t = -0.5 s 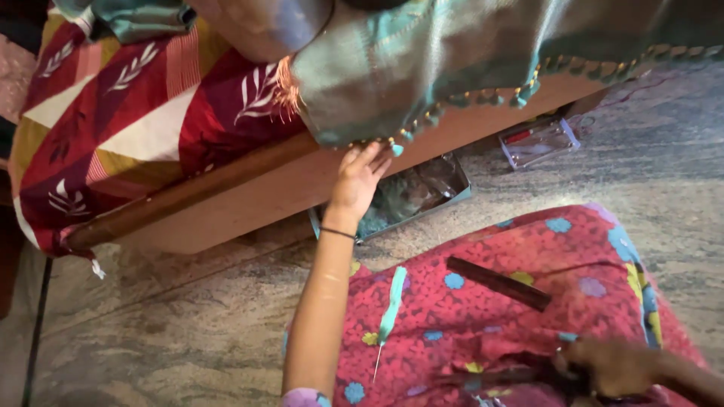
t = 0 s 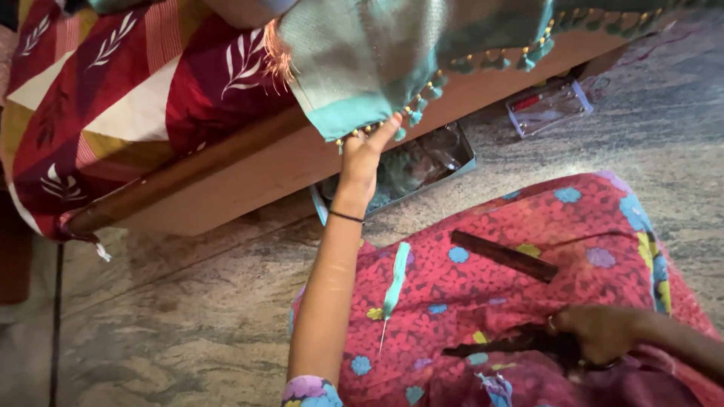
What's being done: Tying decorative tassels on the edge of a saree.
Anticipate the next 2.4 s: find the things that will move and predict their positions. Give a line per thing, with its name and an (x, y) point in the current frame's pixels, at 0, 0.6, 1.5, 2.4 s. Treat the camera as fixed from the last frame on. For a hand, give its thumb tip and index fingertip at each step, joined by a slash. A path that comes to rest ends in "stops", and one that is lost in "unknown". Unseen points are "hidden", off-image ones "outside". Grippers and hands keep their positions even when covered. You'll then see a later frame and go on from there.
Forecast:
black-handled scissors: (529, 343) (570, 180) (553, 147) (566, 148)
left hand: (398, 121)/(394, 113) (400, 147)/(405, 141) (402, 149)/(399, 132) (408, 142)/(410, 136)
right hand: (575, 380)/(548, 332) (615, 211)/(596, 189) (613, 180)/(620, 151) (619, 183)/(614, 163)

